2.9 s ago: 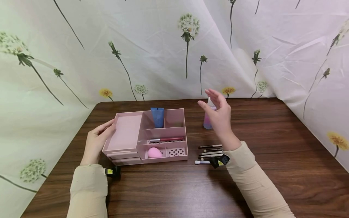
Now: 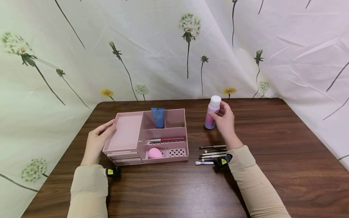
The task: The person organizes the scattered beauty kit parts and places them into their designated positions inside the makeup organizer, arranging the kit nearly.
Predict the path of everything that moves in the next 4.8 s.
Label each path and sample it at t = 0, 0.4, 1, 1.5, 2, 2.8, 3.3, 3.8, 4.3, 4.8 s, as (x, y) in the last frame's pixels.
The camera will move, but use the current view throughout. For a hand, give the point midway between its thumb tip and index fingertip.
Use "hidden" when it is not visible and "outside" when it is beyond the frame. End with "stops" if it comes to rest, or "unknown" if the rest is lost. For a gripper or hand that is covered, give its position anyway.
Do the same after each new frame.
pink bottle with white cap: (213, 112) (213, 110) (211, 107) (207, 104) (197, 106) (185, 115) (182, 118) (182, 115) stops
right hand: (206, 107) (207, 105) (206, 103) (202, 102) (193, 106) (181, 115) (178, 118) (175, 114) stops

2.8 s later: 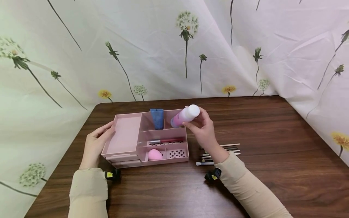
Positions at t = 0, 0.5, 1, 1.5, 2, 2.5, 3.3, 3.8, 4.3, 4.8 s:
pink bottle with white cap: (184, 116) (182, 118) (181, 116) (180, 115) (179, 115) (172, 116) stops
right hand: (180, 116) (177, 118) (174, 115) (173, 113) (173, 114) (173, 113) (177, 114) (184, 125) (195, 137) (205, 146)

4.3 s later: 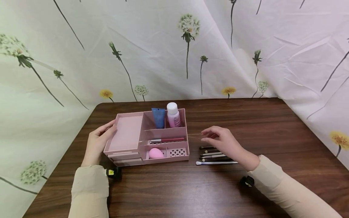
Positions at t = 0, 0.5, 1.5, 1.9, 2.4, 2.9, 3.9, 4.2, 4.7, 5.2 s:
beige-handled makeup brush: (210, 147) (210, 147) (220, 148) (220, 149) (220, 147) (218, 140) (194, 121) (186, 122) (171, 121) (154, 123)
right hand: (195, 137) (205, 146) (209, 148) (210, 150) (209, 148) (205, 141) (184, 121) (176, 115) (161, 112) (144, 113)

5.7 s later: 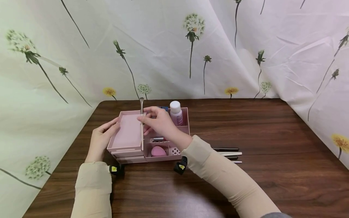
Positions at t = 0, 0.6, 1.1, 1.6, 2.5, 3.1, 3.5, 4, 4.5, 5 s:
beige-handled makeup brush: (142, 124) (134, 123) (129, 124) (126, 130) stops
right hand: (133, 114) (126, 113) (122, 116) (121, 119) (121, 122) (147, 130) (181, 131) (205, 141) (211, 147) (212, 149)

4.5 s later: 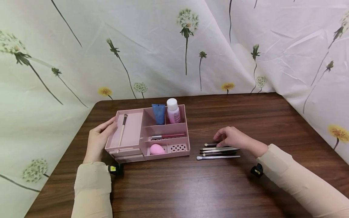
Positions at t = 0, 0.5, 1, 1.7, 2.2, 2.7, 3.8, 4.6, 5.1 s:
black-handled makeup brush: (217, 145) (219, 145) (220, 144) (220, 143) (219, 139) (216, 134) (199, 130) (183, 128) (169, 128)
right hand: (208, 144) (210, 146) (210, 146) (208, 144) (209, 139) (206, 135) (189, 128) (172, 125) (159, 124)

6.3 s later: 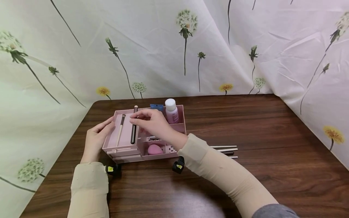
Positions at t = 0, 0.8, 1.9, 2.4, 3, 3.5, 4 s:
black-handled makeup brush: (134, 125) (134, 127) (121, 133) stops
right hand: (123, 119) (123, 122) (124, 123) (129, 127) (149, 135) (164, 139) (180, 138)

